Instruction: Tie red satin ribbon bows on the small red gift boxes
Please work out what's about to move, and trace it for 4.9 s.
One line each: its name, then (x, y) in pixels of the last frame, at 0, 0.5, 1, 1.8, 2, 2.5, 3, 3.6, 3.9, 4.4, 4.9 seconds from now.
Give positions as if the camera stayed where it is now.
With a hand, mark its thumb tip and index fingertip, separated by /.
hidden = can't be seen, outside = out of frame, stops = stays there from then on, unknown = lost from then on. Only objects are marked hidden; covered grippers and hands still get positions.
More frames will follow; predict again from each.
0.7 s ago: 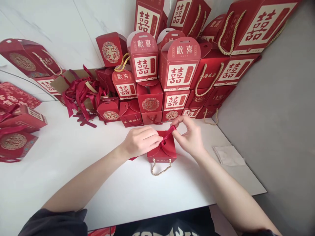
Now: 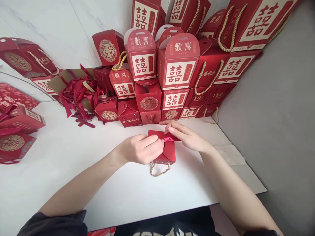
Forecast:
small red gift box with gold rope handle: (163, 149) (163, 150) (163, 150) (163, 149) (162, 149) (159, 149) stops
red satin ribbon: (168, 138) (169, 139) (167, 138) (162, 142) (161, 141) (158, 144) (158, 144) (159, 142) stops
left hand: (160, 144)/(163, 149) (160, 144)/(159, 147) (161, 140)/(163, 142) (151, 145)/(149, 144) (148, 145)/(145, 147) (142, 149)/(138, 148) (145, 150)/(141, 154) (152, 150)/(152, 151) (157, 140)/(156, 141) (159, 146)/(160, 142) (160, 143)/(158, 141)
right hand: (170, 127)/(167, 136) (172, 126)/(174, 137) (168, 133)/(170, 147) (168, 137)/(168, 144) (171, 137)/(175, 145) (172, 139)/(177, 145) (172, 138)/(178, 143) (171, 137)/(177, 142) (173, 137)/(178, 144) (162, 143)/(155, 143) (163, 134)/(162, 136)

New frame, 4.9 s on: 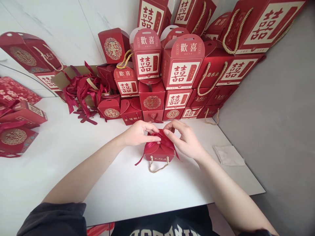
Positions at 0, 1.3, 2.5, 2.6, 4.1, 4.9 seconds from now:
left hand: (162, 141)/(160, 139) (161, 139)/(154, 136) (159, 135)/(163, 138) (160, 135)/(163, 139) (152, 140)/(145, 144) (155, 147)/(150, 140)
right hand: (165, 132)/(164, 134) (165, 139)/(161, 143) (167, 133)/(165, 134) (167, 133)/(165, 135) (178, 139)/(177, 140) (170, 138)/(173, 141)

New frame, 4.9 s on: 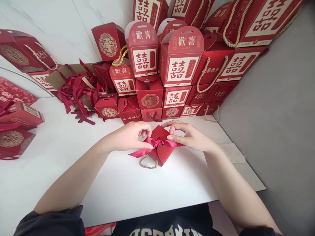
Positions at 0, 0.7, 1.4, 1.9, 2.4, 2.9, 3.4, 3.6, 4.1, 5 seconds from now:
left hand: (154, 147)/(149, 140) (154, 149)/(149, 139) (154, 148)/(147, 143) (143, 142)/(155, 147) (151, 138)/(147, 139) (157, 146)/(144, 140) (156, 142)/(145, 141) (157, 136)/(145, 141) (157, 135)/(141, 136) (159, 148)/(145, 138)
right hand: (168, 138)/(172, 140) (166, 136)/(170, 143) (167, 133)/(171, 143) (168, 132)/(170, 142) (167, 133)/(174, 142) (166, 133)/(172, 141) (171, 128)/(171, 132) (173, 133)/(178, 136) (176, 138)/(188, 144) (166, 131)/(173, 141)

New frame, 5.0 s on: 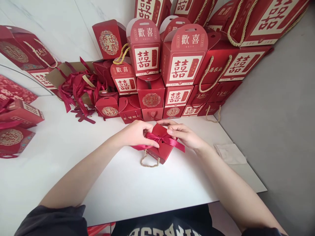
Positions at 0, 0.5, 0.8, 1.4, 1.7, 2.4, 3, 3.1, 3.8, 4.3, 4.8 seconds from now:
small red gift box with gold rope handle: (160, 145) (160, 145) (160, 145) (160, 146) (163, 147) (162, 150) (160, 158) (157, 154) (155, 161) (157, 168) (56, 149)
red satin ribbon: (160, 139) (161, 139) (161, 139) (161, 140) (166, 143) (169, 141) (155, 149) (146, 157) (159, 154) (153, 157) (27, 137)
left hand: (160, 148)/(146, 138) (159, 149)/(144, 136) (158, 149)/(143, 135) (160, 138)/(142, 135) (165, 142)/(143, 135) (166, 142)/(160, 138) (152, 138)/(152, 134) (150, 140)/(149, 137) (150, 141)/(142, 141) (159, 174)/(173, 144) (68, 133)/(50, 132)
right hand: (167, 131)/(175, 142) (166, 130)/(176, 142) (167, 129)/(176, 141) (168, 127)/(174, 140) (168, 126)/(174, 136) (171, 129)/(174, 139) (167, 152)/(164, 150) (151, 179)/(149, 169) (194, 192)/(176, 188) (196, 183)/(180, 177) (189, 182)/(175, 174)

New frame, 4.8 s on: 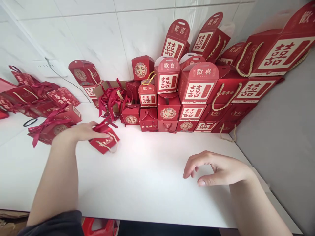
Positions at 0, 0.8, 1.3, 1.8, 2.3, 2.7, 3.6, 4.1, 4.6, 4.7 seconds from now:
small red gift box with gold rope handle: (104, 138) (83, 126) stops
red satin ribbon: (103, 126) (79, 117) stops
small red gift box with gold medallion: (168, 109) (168, 109) (169, 107) (173, 149) (170, 147) (174, 152) (177, 153) stops
left hand: (104, 131)/(91, 129) (98, 112)/(91, 106) (166, 110)/(166, 106) (170, 156)/(170, 155) (170, 162)/(168, 155) (174, 165)/(169, 160) (169, 152)/(174, 152) (171, 154)/(177, 136) (170, 156)/(168, 158) (172, 160)/(168, 162)
right hand: (200, 187)/(187, 179) (192, 182)/(182, 174) (178, 150)/(179, 152) (200, 140)/(196, 145) (176, 152)/(170, 150) (179, 149)/(175, 148) (185, 144)/(184, 146) (181, 147)/(179, 141) (185, 146)/(181, 144) (185, 148)/(179, 147)

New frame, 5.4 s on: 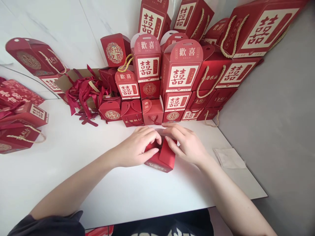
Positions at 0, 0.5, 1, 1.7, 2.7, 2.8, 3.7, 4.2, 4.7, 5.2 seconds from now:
small red gift box with gold medallion: (160, 154) (162, 151) (161, 145) (159, 148) (157, 146) stops
red satin ribbon: hidden hidden hidden hidden (85, 109) (91, 110) (138, 119) (160, 131) (163, 140) hidden
left hand: (157, 149)/(158, 148) (160, 151)/(156, 150) (151, 153)/(154, 160) (155, 145)/(156, 124) (91, 105)/(89, 107) unknown
right hand: (169, 139)/(162, 134) (173, 132)/(166, 132) (173, 131)/(169, 129) (171, 133)/(162, 125) (170, 133)/(168, 138) (170, 133)/(167, 138) (164, 140)/(159, 137) (188, 116)/(189, 120) (203, 107)/(203, 114) unknown

